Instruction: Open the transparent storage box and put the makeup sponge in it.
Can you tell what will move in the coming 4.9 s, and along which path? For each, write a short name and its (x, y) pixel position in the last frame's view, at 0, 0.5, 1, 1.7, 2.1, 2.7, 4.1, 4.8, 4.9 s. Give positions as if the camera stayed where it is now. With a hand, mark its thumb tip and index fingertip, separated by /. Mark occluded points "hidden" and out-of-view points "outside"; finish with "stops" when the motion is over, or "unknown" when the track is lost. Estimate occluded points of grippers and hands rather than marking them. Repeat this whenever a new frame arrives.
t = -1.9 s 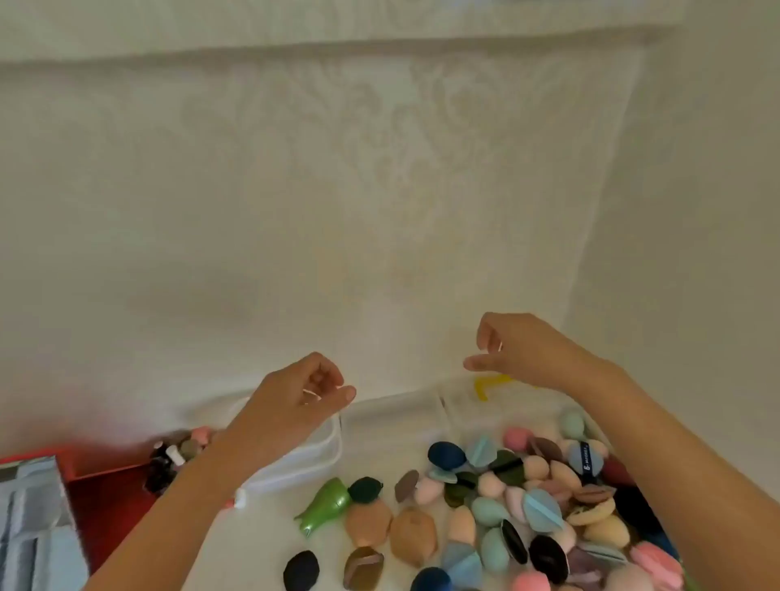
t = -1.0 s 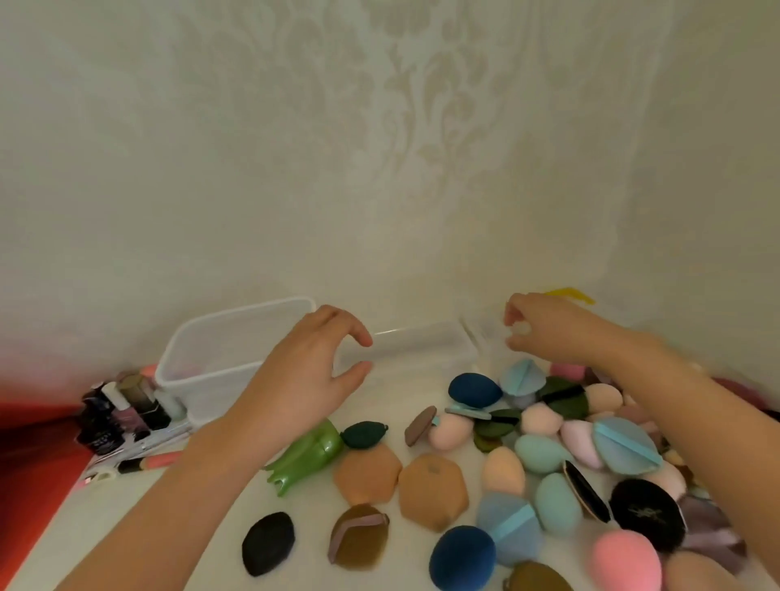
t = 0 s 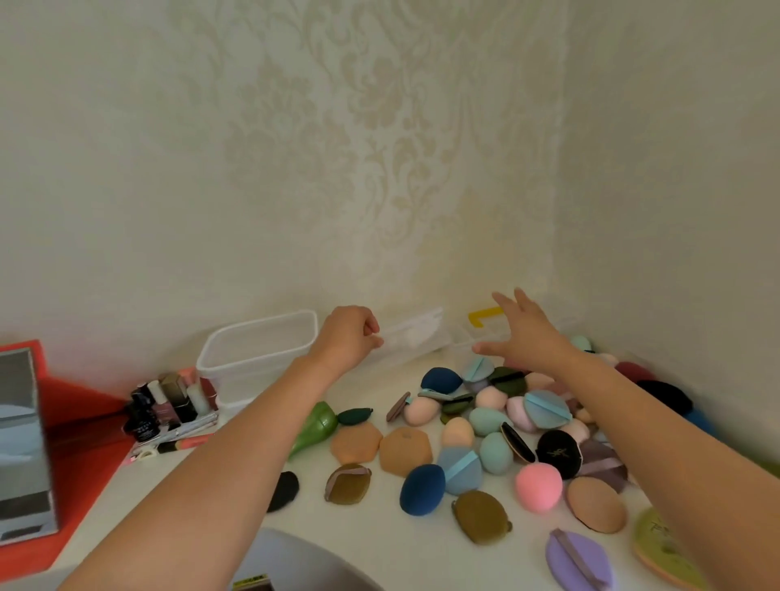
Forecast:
transparent hinged storage box: (396, 341) (401, 349) (421, 342) (384, 580) (391, 551) (396, 547) (384, 530) (362, 381) (363, 378)
left hand: (380, 338)/(374, 332) (392, 339)/(385, 328) (397, 375)/(390, 332) outside/(362, 543) (354, 559)/(350, 513) (357, 559)/(353, 503) (266, 402)/(282, 410) (256, 357)/(302, 382) (272, 355)/(314, 378)
right hand: (471, 345)/(494, 290) (467, 289)/(465, 311) (482, 306)/(464, 305) outside/(423, 530) (447, 557)/(447, 495) (448, 542)/(455, 499) (450, 570)/(475, 541) (426, 409)/(431, 411) (430, 406)/(428, 410)

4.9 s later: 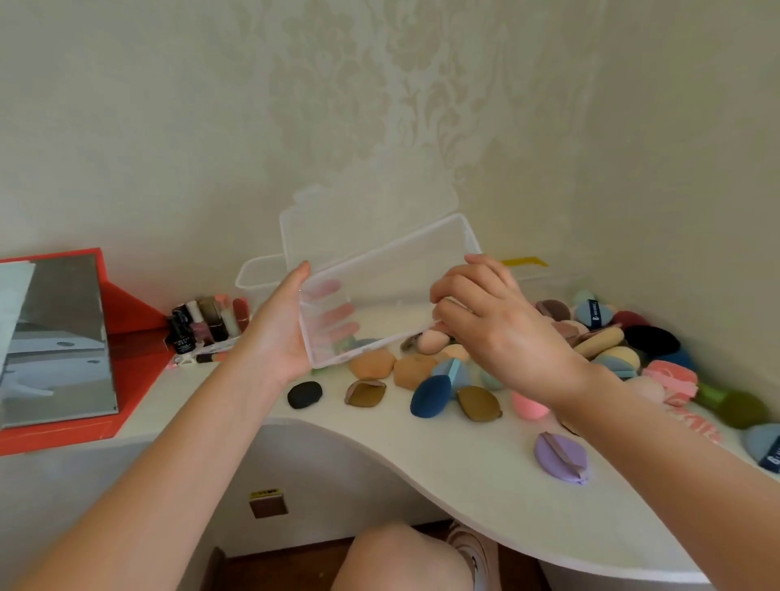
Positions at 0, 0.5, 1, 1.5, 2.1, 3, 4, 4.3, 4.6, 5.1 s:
transparent hinged storage box: (390, 290) (403, 328) (450, 347) (484, 362) (494, 317) (398, 303) (297, 389) (296, 382) (305, 387) (300, 378)
green and orange puff with star logo: (656, 459) (656, 459) (645, 445) (640, 393) (477, 343) (342, 351) (249, 456) (262, 445) (278, 445) (277, 437)
orange and green polygonal puff: (372, 363) (372, 363) (372, 363) (372, 363) (372, 363) (372, 363) (372, 363) (366, 364) (358, 362) (378, 316)
left hand: (313, 263)/(347, 287) (326, 293)/(354, 306) (374, 290)/(395, 316) (408, 331)/(432, 339) (428, 323)/(449, 318) (338, 325)/(339, 301) (246, 415)/(249, 400) (252, 408)/(258, 407) (264, 412)/(269, 413) (258, 414)/(262, 402)
right hand: (448, 314)/(447, 314) (559, 342)/(558, 335) (625, 478)/(640, 403) (602, 417)/(626, 363) (485, 347)/(457, 300) (433, 308)/(439, 310) (403, 381)/(405, 353) (371, 376)/(377, 348) (381, 363)/(393, 365) (406, 309)/(418, 327)

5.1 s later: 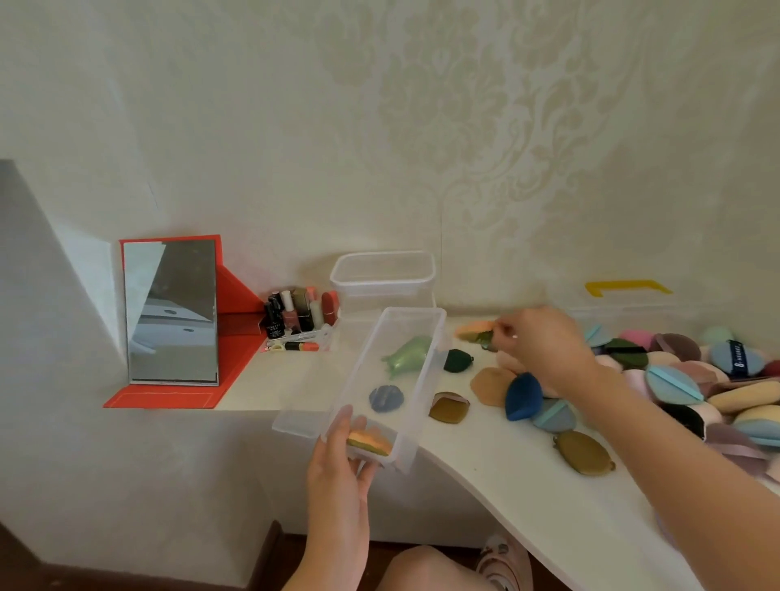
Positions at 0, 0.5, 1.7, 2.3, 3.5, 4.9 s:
transparent hinged storage box: (390, 384) (400, 385) (431, 399) (397, 401) (402, 391) (434, 384)
green and orange puff with star logo: (368, 442) (400, 443) (382, 472) (357, 460) (368, 443) (387, 463)
orange and green polygonal puff: (478, 331) (402, 402) (387, 448) (367, 444) (378, 429) (396, 450)
orange and green polygonal puff: (491, 386) (491, 386) (491, 386) (491, 386) (456, 343) (400, 426)
left hand: (348, 414)/(351, 402) (376, 413)/(363, 395) (370, 430)/(388, 422) (373, 431)/(358, 399) (399, 422)/(362, 381) (402, 411)/(411, 395)
right hand: (503, 325)/(516, 347) (415, 382)/(414, 382) (377, 462)/(378, 433) (502, 291)/(508, 334) (476, 334)/(462, 340) (481, 429)/(424, 431)

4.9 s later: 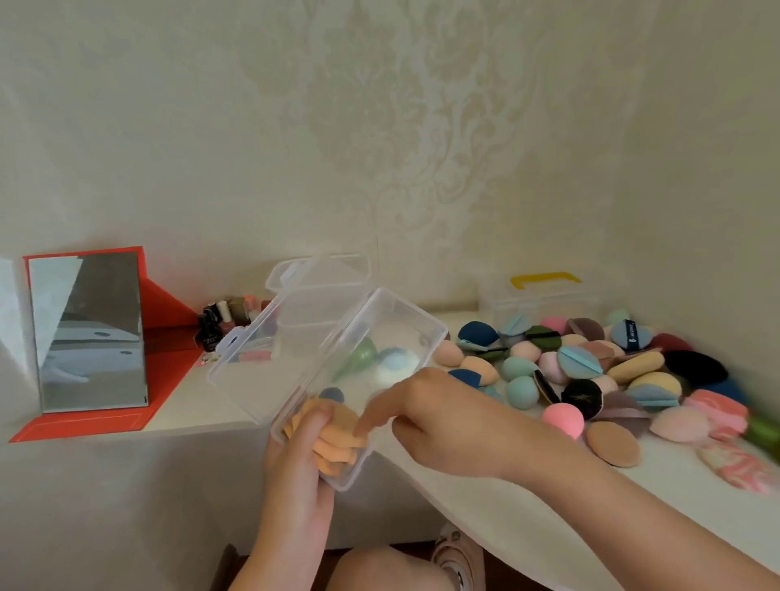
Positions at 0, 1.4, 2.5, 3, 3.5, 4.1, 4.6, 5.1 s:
transparent hinged storage box: (363, 380) (465, 338) (422, 335) (420, 345) (439, 320) (555, 298) (604, 299) (577, 295)
green and orange puff with star logo: (319, 461) (421, 393) (389, 412) (384, 422) (406, 377) (515, 350) (546, 356) (525, 349)
orange and green polygonal puff: (327, 447) (428, 383) (397, 400) (392, 411) (414, 369) (525, 341) (559, 351) (539, 345)
orange and green polygonal puff: (329, 423) (436, 365) (402, 385) (399, 399) (420, 359) (532, 332) (569, 347) (550, 338)
cream puff with patterned green strap: (635, 367) (650, 295) (410, 359) (396, 376) (421, 339) (535, 313) (572, 325) (541, 312)
large black puff with pale strap: (695, 367) (695, 367) (695, 367) (695, 367) (704, 345) (714, 320) (604, 293) (573, 288)
left hand: (331, 409)/(342, 393) (427, 348)/(429, 353) (394, 351)/(399, 349) (395, 362)/(387, 360) (416, 332)/(411, 322) (528, 304)/(521, 301) (582, 313)/(550, 304) (558, 309)/(521, 290)
right hand: (402, 416)/(351, 425) (661, 296)/(639, 288) (459, 394)/(432, 370) (410, 390)/(387, 372) (625, 345)/(623, 339) (708, 320)/(714, 330) (598, 306)/(592, 290) (578, 312)/(560, 287)

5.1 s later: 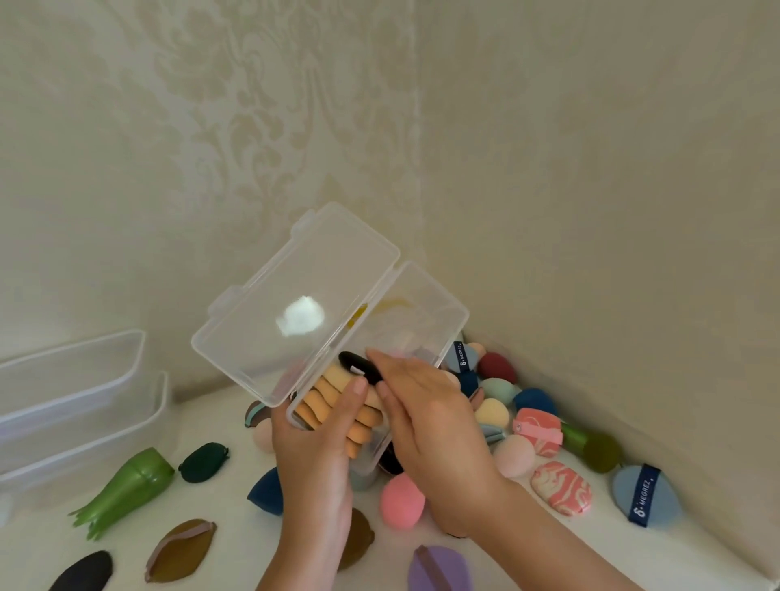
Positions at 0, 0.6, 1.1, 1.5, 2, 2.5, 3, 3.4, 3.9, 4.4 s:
transparent hinged storage box: (384, 353) (324, 365) (20, 441) outside outside outside (85, 587) (137, 562) (159, 546) (154, 532)
green and orange puff with star logo: (335, 439) (267, 478) outside outside outside outside outside outside outside outside
orange and green polygonal puff: (351, 428) (281, 466) outside outside outside outside outside outside outside outside
orange and green polygonal puff: (363, 414) (287, 457) outside outside outside outside outside outside (125, 590) (127, 589)
cream puff with patterned green strap: (347, 385) (286, 432) outside outside outside outside outside outside (139, 559) (139, 554)
large black puff with pale strap: (361, 366) (275, 396) outside outside outside outside outside (108, 570) (142, 533) (140, 525)
green vase-shaped case top: (121, 495) (121, 495) (121, 495) (109, 496) (202, 452) (245, 447) (252, 445) (250, 438) (258, 438) (282, 391)
green rounded case cap: (155, 465) (155, 465) (155, 465) (154, 461) (220, 429) (259, 424) (262, 422) (257, 420) (258, 425) (264, 375)
small black leaf-shaped puff: (83, 573) (83, 573) (83, 573) (81, 582) (131, 563) (178, 545) (222, 528) (234, 521) (250, 513) (250, 513)
brown leaf-shaped puff with ribbon: (180, 551) (180, 551) (180, 551) (205, 534) (231, 516) (244, 532) (259, 550) (273, 567) (277, 553) (277, 553)
dark green leaf-shaped puff: (204, 462) (204, 462) (204, 462) (204, 462) (237, 458) hidden hidden hidden hidden (277, 458)
dark blue teardrop sponge: (267, 491) (267, 491) (267, 491) (267, 491) (267, 491) (292, 485) (299, 483) (294, 484) (288, 485) (282, 487)
left hand: (360, 383)/(327, 355) (288, 396)/(269, 400) outside outside outside outside outside outside outside outside
right hand: (383, 380)/(364, 347) (327, 452)/(297, 431) (235, 491)/(205, 504) outside/(31, 553) (109, 526)/(134, 483) (182, 530)/(211, 494) (192, 529)/(216, 486) (217, 487)/(242, 458) (258, 459)/(264, 426) (281, 387)/(284, 375)

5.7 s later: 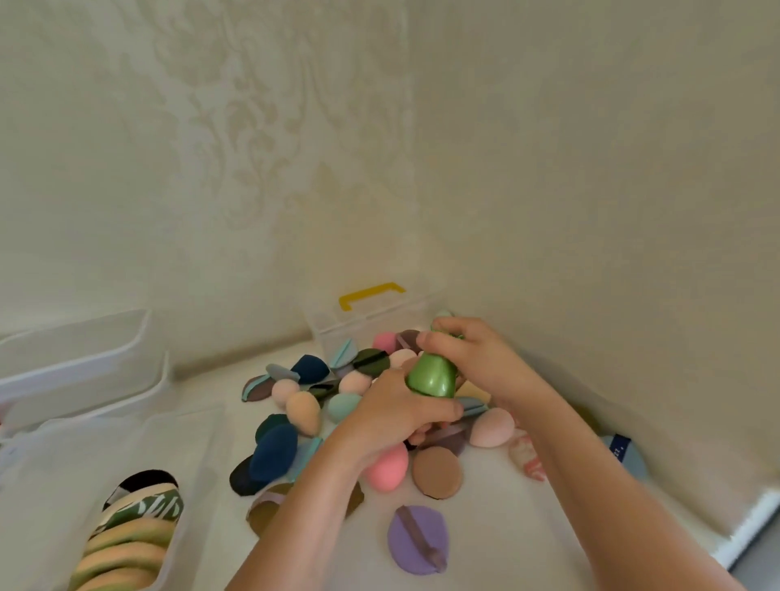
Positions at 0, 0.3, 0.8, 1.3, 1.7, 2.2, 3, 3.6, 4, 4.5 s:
green vase-shaped case top: (439, 367) (447, 321) (447, 368) (444, 374) (444, 374) (444, 374) (437, 329) (387, 343) (394, 342) (366, 353)
green rounded case cap: (427, 383) (418, 380) (385, 366) (387, 369) (386, 364) (371, 362) (361, 371) (369, 373) (380, 361) (347, 367)
olive sponge with green handle: hidden hidden hidden hidden (426, 311) (373, 341) (364, 354) (364, 362) hidden hidden
left hand: (466, 413)/(448, 401) (460, 392)/(444, 375) (410, 376)/(389, 338) (411, 386)/(388, 347) (408, 378)/(385, 341) (398, 360)/(384, 333) (388, 371)/(371, 344) (403, 380)/(375, 335) (411, 374)/(387, 334) (327, 343)/(357, 360)
right hand: (422, 337)/(434, 360) (449, 298)/(454, 315) (449, 364)/(457, 347) (546, 392)/(531, 384) (434, 304)/(438, 283) (387, 345)/(387, 329) (444, 327)/(442, 320) (396, 333)/(392, 329) (399, 317)/(397, 327) (363, 321)/(379, 342)

